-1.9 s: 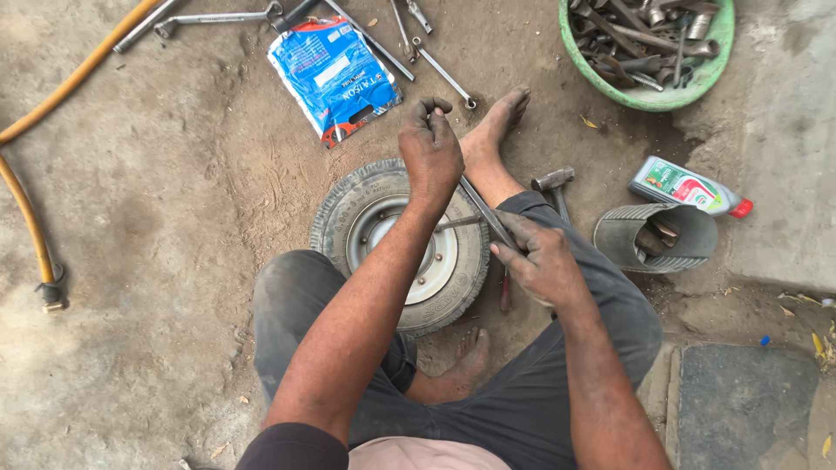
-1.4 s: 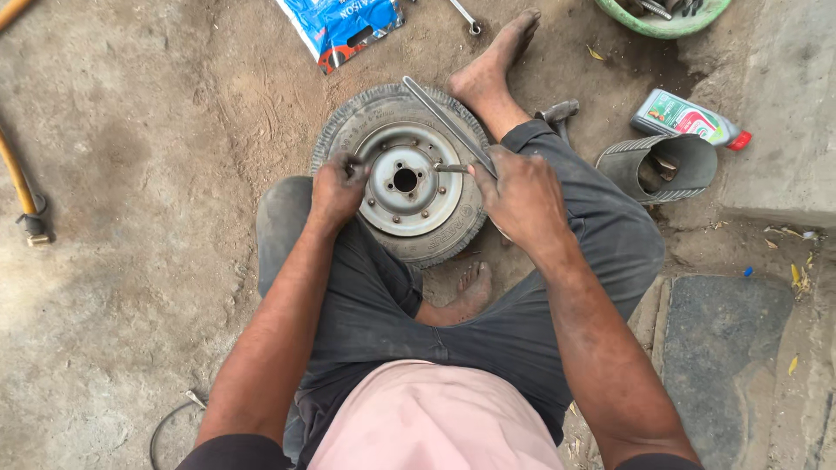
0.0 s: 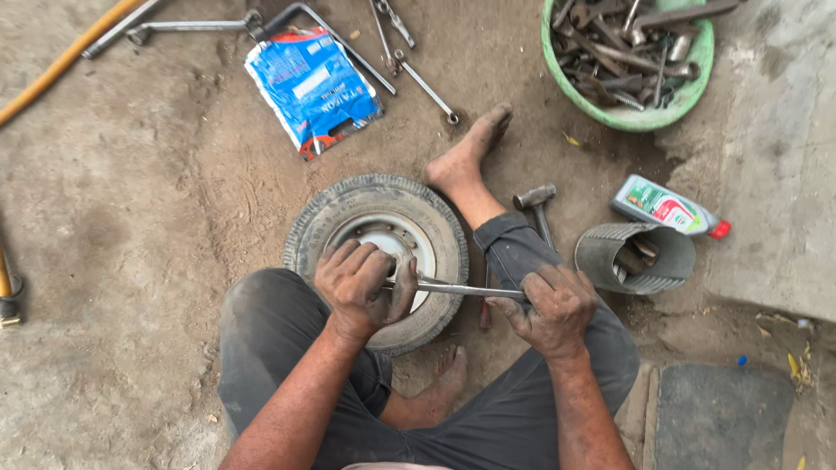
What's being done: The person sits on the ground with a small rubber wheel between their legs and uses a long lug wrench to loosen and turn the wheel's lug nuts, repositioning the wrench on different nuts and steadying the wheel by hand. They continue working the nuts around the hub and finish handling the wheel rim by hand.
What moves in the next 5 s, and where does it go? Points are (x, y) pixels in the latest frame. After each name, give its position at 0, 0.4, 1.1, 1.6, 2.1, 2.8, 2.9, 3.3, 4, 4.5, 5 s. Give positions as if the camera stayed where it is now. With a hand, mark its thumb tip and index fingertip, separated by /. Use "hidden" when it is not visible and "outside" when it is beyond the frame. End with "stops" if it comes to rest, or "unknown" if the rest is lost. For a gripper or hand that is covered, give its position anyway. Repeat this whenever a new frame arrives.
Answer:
long metal T-handle lug wrench: (457, 289) (453, 296) (427, 344) (433, 343) (428, 328) (422, 351) (413, 372) (379, 374) (373, 352) (396, 325) (373, 361)
left hand: (406, 253)/(387, 275) (398, 264)/(382, 283) (301, 302)/(305, 305) (338, 332)/(339, 336) (397, 344)/(380, 346) (405, 343)/(381, 347) (385, 377)/(370, 376) (283, 360)/(282, 365) (335, 346)/(322, 337) (357, 309)/(330, 312) (348, 353)/(318, 357)
right hand: (487, 300)/(535, 304) (480, 307)/(525, 301) (422, 344)/(432, 339) (419, 344)/(426, 334) (458, 326)/(504, 304) (433, 356)/(455, 336) (415, 357)/(421, 342) (402, 355)/(409, 348) (380, 342)/(390, 318) (418, 331)/(455, 331) (391, 362)/(405, 339)

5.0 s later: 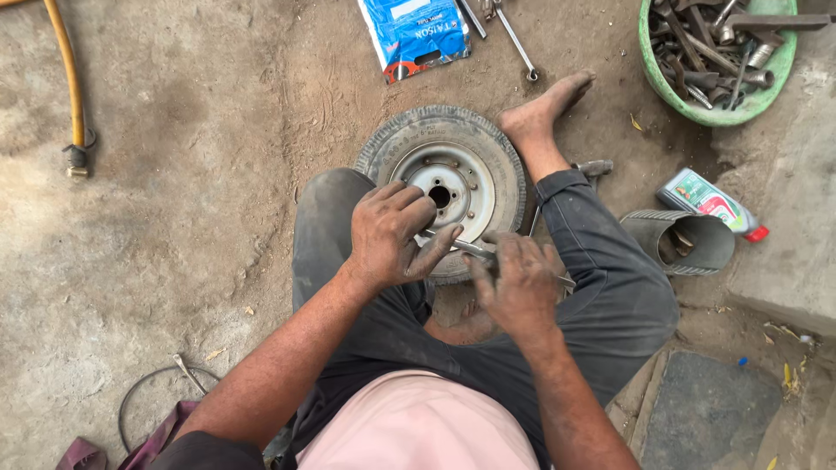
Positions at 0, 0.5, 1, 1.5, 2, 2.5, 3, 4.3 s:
long metal T-handle lug wrench: (468, 248) (444, 219) (471, 162) (449, 223) (420, 199) (449, 255) (430, 236) (464, 223)
left hand: (460, 226)/(428, 227) (358, 199)/(344, 203) (370, 182)/(359, 198) (420, 211)/(407, 201) (396, 263)/(377, 228) (482, 190)/(459, 186) (414, 103)/(404, 104) (430, 167)/(446, 153)
right hand: (473, 259)/(491, 240) (448, 222)/(458, 213) (453, 176)/(471, 177) (425, 227)/(427, 221) (381, 213)/(391, 208) (445, 268)/(450, 247) (430, 265)/(436, 240) (448, 280)/(441, 284)

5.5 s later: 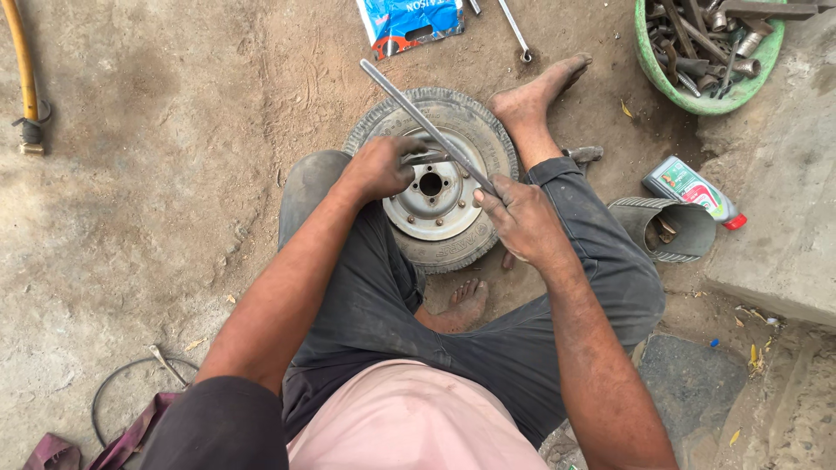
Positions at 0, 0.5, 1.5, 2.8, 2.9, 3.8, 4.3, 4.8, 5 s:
long metal T-handle lug wrench: (455, 154) (459, 154) (556, 128) (491, 104) (484, 105) (486, 135) (522, 121) (504, 122) (523, 115)
left hand: (411, 174)/(424, 148) (436, 88)/(420, 76) (384, 147)/(375, 133) (363, 45)/(371, 30) (363, 39)/(373, 26) (352, 119)/(378, 117) (361, 115)/(375, 125) (444, 103)/(435, 101) (514, 95)/(475, 100)
right hand: (477, 196)/(491, 209) (479, 206)/(474, 207) (547, 140)/(553, 139) (515, 116)/(550, 120) (514, 118)/(550, 127) (476, 141)/(491, 132) (508, 125)/(528, 127) (497, 114)/(513, 107) (523, 131)/(556, 122)

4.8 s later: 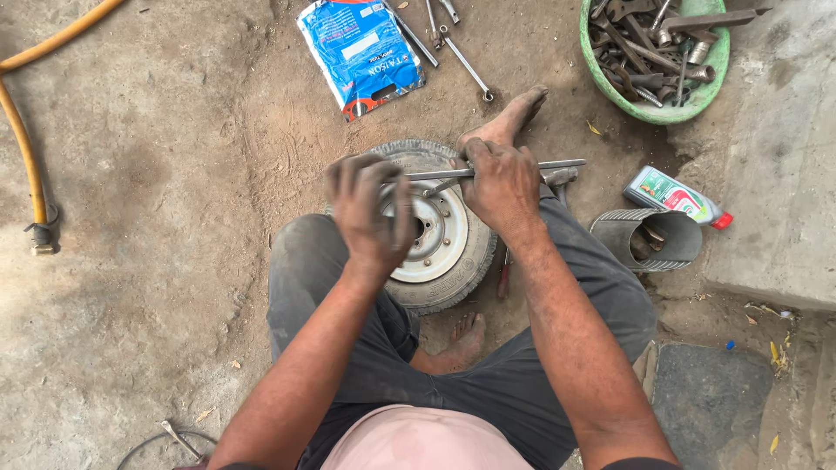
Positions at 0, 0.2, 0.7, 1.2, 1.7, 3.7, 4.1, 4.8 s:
long metal T-handle lug wrench: (464, 172) (477, 166) (482, 170) (478, 169) (569, 280) hidden hidden hidden
small orange-handled valve tool: hidden hidden hidden hidden hidden (475, 293) (533, 277) (657, 242)
left hand: (397, 172)/(390, 169) (463, 153)/(429, 161) (468, 166)/(430, 167) (454, 185)/(426, 174) (521, 289)/(508, 275) (391, 188)/(382, 172) (395, 205)/(391, 174) (383, 224)/(378, 209)
right hand: (456, 167)/(470, 159) (482, 179)/(512, 166) (502, 175)/(545, 176) (513, 187)/(567, 167) (506, 253)/(546, 230) (473, 300)/(479, 283) (500, 281)/(508, 266) (640, 224)/(647, 217)

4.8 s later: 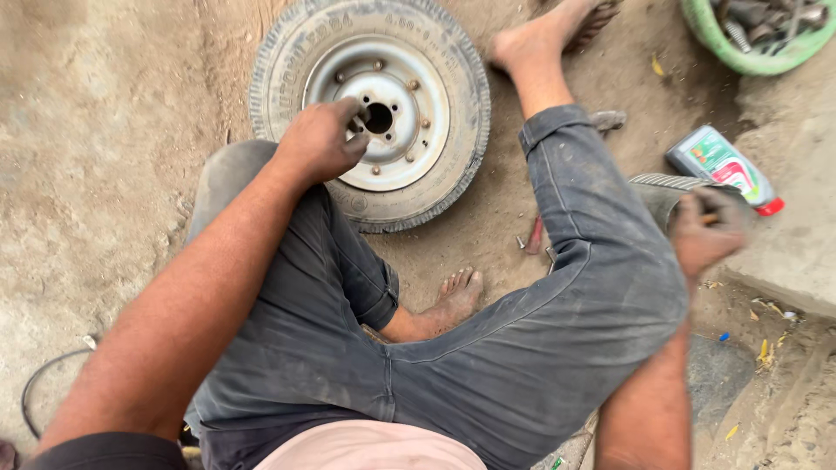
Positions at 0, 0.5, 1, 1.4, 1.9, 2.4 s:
small orange-handled valve tool: (708, 218) (441, 140) (441, 141) (440, 141) (445, 124) (432, 135)
left hand: (371, 135)/(367, 113) (371, 117)/(359, 97) (380, 119)/(367, 103) (376, 121)/(365, 107) (376, 124)/(366, 111) (394, 113)/(377, 104)
right hand: (693, 192)/(705, 185) (428, 132)/(427, 119) (416, 137)/(415, 127) (430, 143)/(421, 114) (432, 132)/(433, 119) (421, 139)/(427, 121)

